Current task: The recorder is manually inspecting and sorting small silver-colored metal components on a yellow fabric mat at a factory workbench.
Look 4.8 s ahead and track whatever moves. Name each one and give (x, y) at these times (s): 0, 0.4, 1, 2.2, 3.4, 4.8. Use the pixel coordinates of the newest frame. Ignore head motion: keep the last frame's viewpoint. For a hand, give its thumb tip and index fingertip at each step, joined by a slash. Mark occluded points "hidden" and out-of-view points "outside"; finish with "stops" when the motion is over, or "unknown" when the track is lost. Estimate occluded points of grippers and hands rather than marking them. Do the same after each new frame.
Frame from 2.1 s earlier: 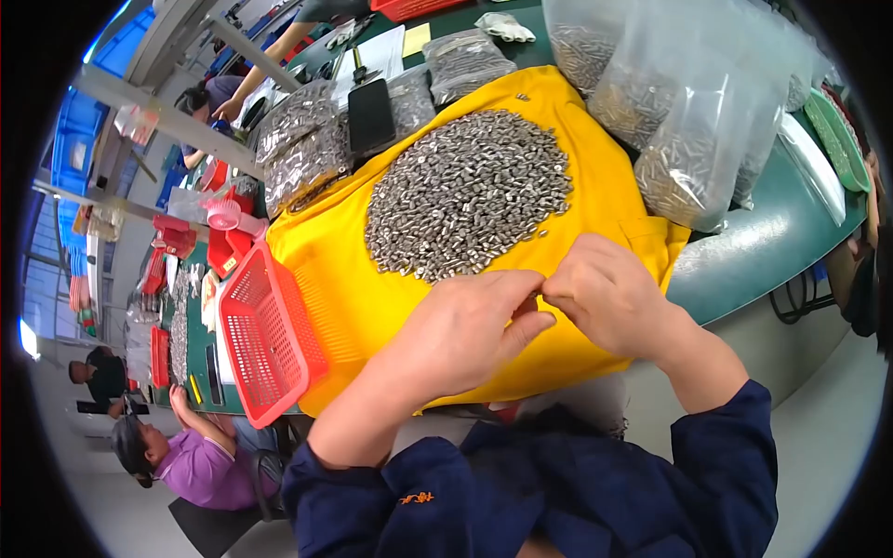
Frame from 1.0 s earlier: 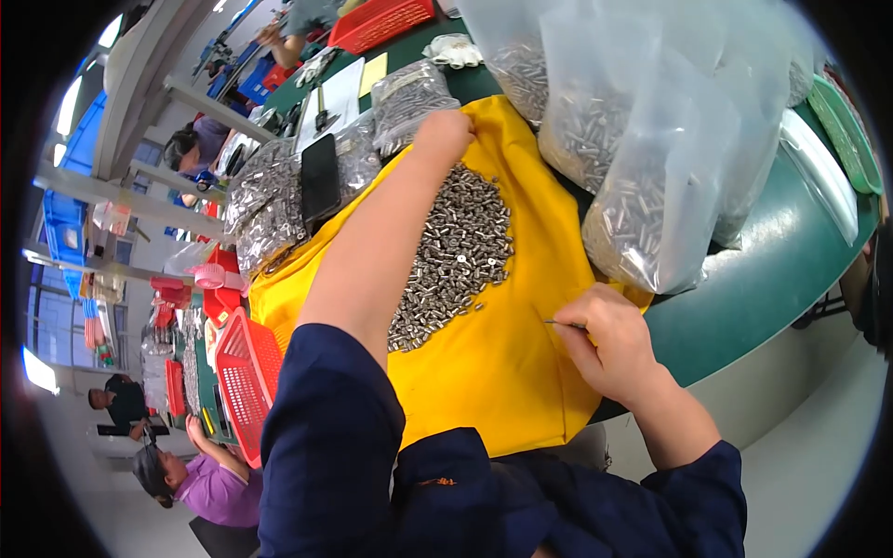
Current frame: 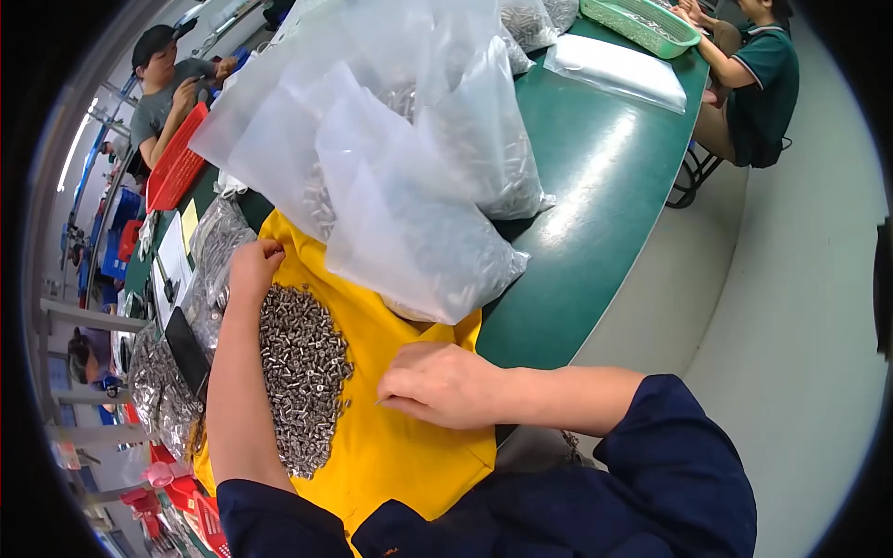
thin metal gauge tool: (413, 382) (413, 382) (420, 333) (295, 466) stops
small silver metal part: hidden hidden hidden (272, 497) (272, 496) (301, 514)
left hand: (282, 253)/(278, 244) (254, 246)/(251, 232) (243, 424)/(234, 410) (279, 484)/(277, 476) (283, 484)/(278, 474) (315, 503)/(309, 499)
right hand: (391, 406)/(391, 395) (408, 390)/(405, 383) (412, 339)/(410, 334) (294, 473)/(292, 467) stops

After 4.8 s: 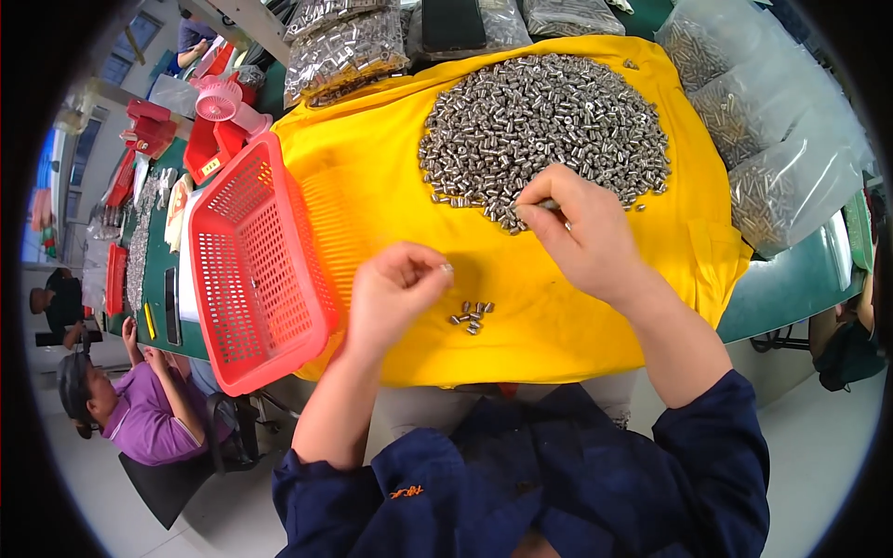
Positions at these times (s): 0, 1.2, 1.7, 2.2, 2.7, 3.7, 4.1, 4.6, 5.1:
thin metal gauge tool: (540, 205) (542, 192) (541, 192) (531, 212) (526, 216) (526, 214) (509, 227) (539, 198) (536, 200)
small silver metal part: (446, 268) (495, 309) stops
left hand: (449, 272)/(446, 261) (488, 298)/(480, 290) (488, 227)/(486, 214) (483, 227)/(480, 213) (489, 227)/(487, 212) (491, 228)/(492, 212) (487, 233)/(486, 223) (477, 246)/(474, 228) (479, 225)/(479, 214)
right hand: (526, 210)/(531, 207) (532, 197)/(534, 192) (529, 196)/(531, 193) (518, 221)/(518, 212) (516, 223)/(514, 217) (519, 221)/(520, 211) (509, 232)/(514, 224) (530, 206)/(533, 200) (524, 206)/(528, 200)

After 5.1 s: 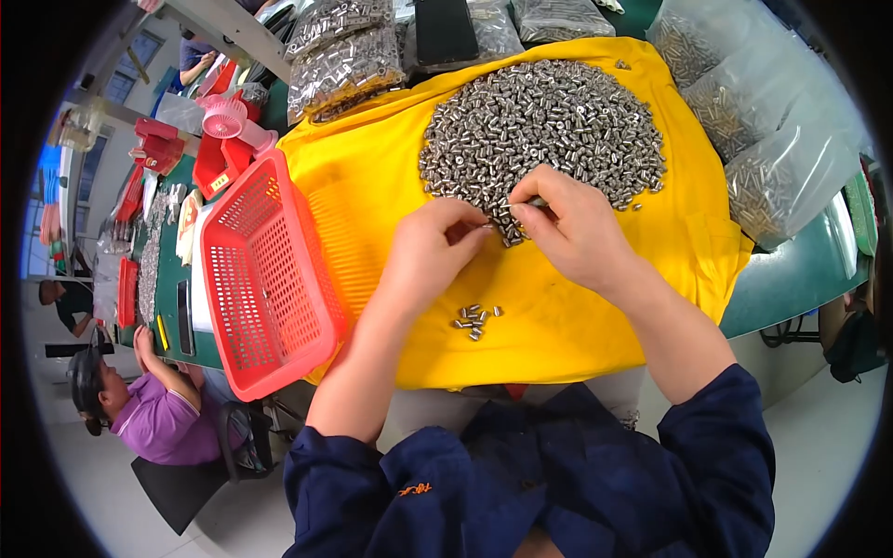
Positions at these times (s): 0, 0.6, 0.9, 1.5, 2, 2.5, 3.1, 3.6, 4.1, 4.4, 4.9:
thin metal gauge tool: (532, 204) (523, 218) (520, 220) (533, 218) (527, 221) (524, 222) (529, 220) (527, 221) (532, 218) (532, 218) (540, 210)
small silver metal part: (487, 227) (486, 226) (486, 221) (473, 209) (492, 217) (494, 219) (492, 218) (492, 219) (492, 216) (493, 216) (471, 209)
left hand: (480, 230)/(480, 220) (485, 234)/(478, 221) (484, 229)/(479, 214) (466, 215)/(460, 204) (476, 222)/(482, 204) (483, 225)/(486, 210) (484, 226)/(488, 208) (485, 226)/(490, 207) (486, 226)/(495, 203) (486, 224)/(493, 203) (463, 211)/(475, 194)
right hand: (520, 210)/(524, 204) (512, 228)/(514, 217) (510, 228)/(514, 220) (521, 224)/(523, 217) (516, 226)/(515, 218) (517, 226)/(520, 219) (516, 228)/(518, 221) (517, 228)/(519, 220) (519, 223)/(521, 217) (517, 220)/(518, 216) (523, 213)/(524, 205)

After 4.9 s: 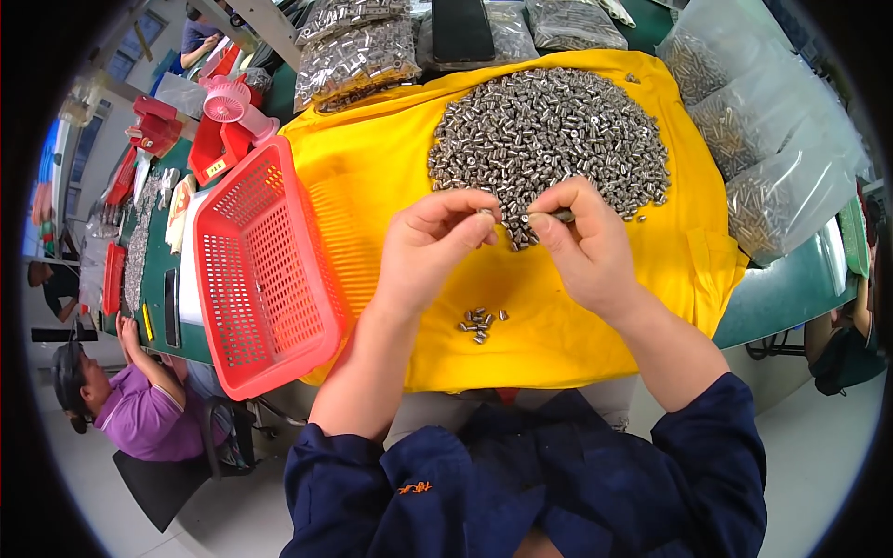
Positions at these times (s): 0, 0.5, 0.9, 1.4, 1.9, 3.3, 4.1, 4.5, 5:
thin metal gauge tool: (553, 216) (541, 221) (535, 230) (554, 210) (541, 214) (537, 222) (534, 224) (530, 233) (561, 194)
small silver metal part: (487, 212) (503, 224) (507, 230) (478, 275) (453, 312) stops
small silver metal part: hidden hidden hidden (488, 229) (487, 225) (485, 218) (497, 228) (497, 235) (473, 301)
left hand: (475, 213)/(488, 197) (498, 237)/(514, 208) (496, 235)/(500, 219) (461, 297)/(465, 273) (481, 231)/(479, 218) (482, 219)/(485, 207) (490, 232)/(495, 217) (488, 239)/(487, 226) (484, 236)/(486, 218)
right hand: (536, 219)/(537, 211) (525, 228)/(529, 218) (523, 234)/(530, 228) (542, 214)/(545, 208) (530, 217)/(534, 212) (528, 227)/(530, 222) (523, 232)/(526, 224) (524, 235)/(529, 227) (546, 198)/(550, 192)

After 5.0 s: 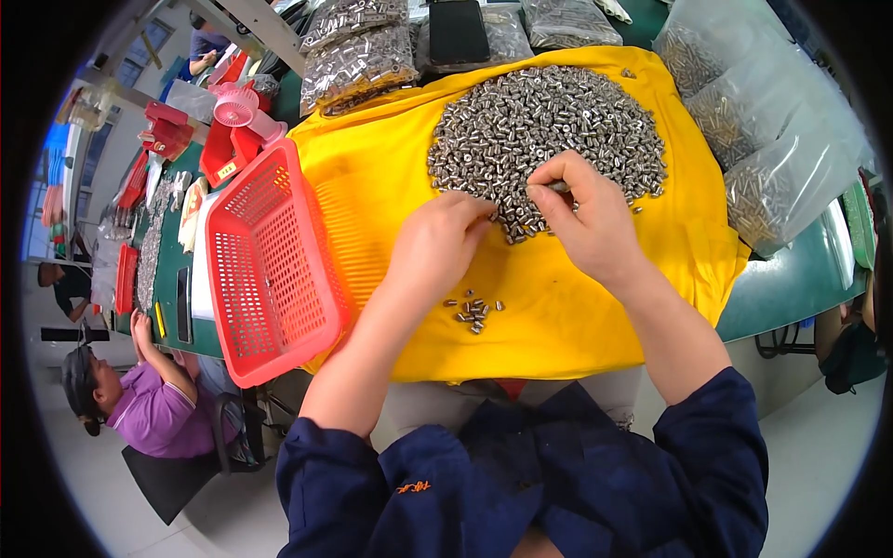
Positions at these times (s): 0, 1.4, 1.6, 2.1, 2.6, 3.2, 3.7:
thin metal gauge tool: (551, 187) (525, 217) (531, 211) (529, 216) (529, 218) (532, 214) (535, 213)
left hand: (482, 230)/(484, 213) (489, 227)/(497, 212) (489, 223)/(499, 205) (482, 218)/(494, 202) (488, 223)/(496, 205) (487, 216)/(498, 199) (479, 211)/(490, 193)
right hand: (537, 191)/(541, 185) (513, 224)/(520, 218) (516, 219)/(517, 214) (520, 219)/(519, 212) (517, 222)/(520, 216) (520, 216)/(523, 213) (523, 213)/(525, 206)

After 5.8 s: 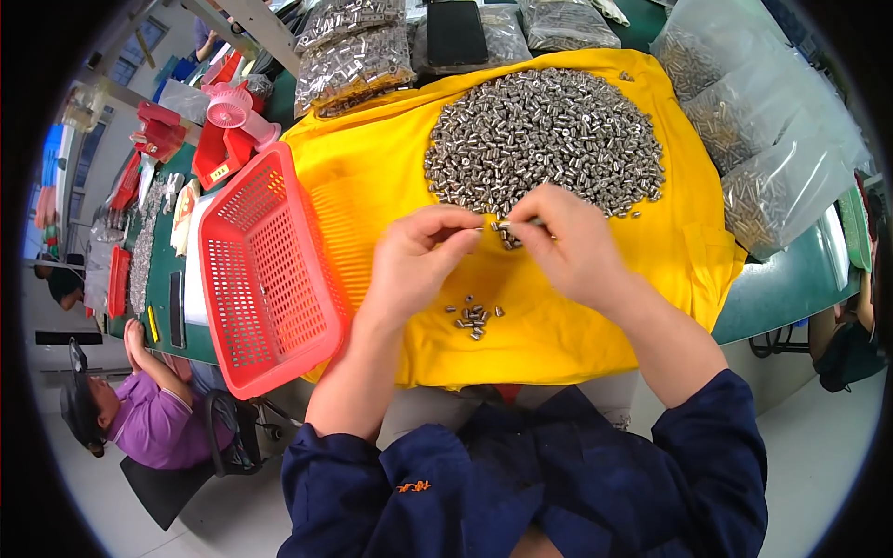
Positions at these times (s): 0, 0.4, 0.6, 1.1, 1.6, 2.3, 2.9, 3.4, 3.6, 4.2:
thin metal gauge tool: (527, 223) (543, 205) (540, 204) (540, 206) (532, 213) (528, 224) (524, 231) (527, 226) (524, 229) (522, 232)
small silver metal part: (498, 225) (475, 296) stops
small silver metal part: hidden (470, 221) (469, 220) hidden hidden (493, 232) (495, 233) (486, 230) (488, 233) (495, 231)
left hand: (471, 237)/(476, 223) (464, 262)/(467, 243) (466, 226)/(462, 215) (467, 234)/(460, 224) (472, 293)/(466, 285) (484, 241)/(484, 228) (492, 241)/(497, 225) (479, 238)/(485, 216) (483, 243)/(490, 220) (481, 235)/(489, 215)
right hand: (519, 227)/(524, 220) (530, 212)/(532, 208) (527, 210)/(530, 205) (525, 212)/(530, 207) (521, 218)/(525, 213) (513, 235)/(513, 229) stops

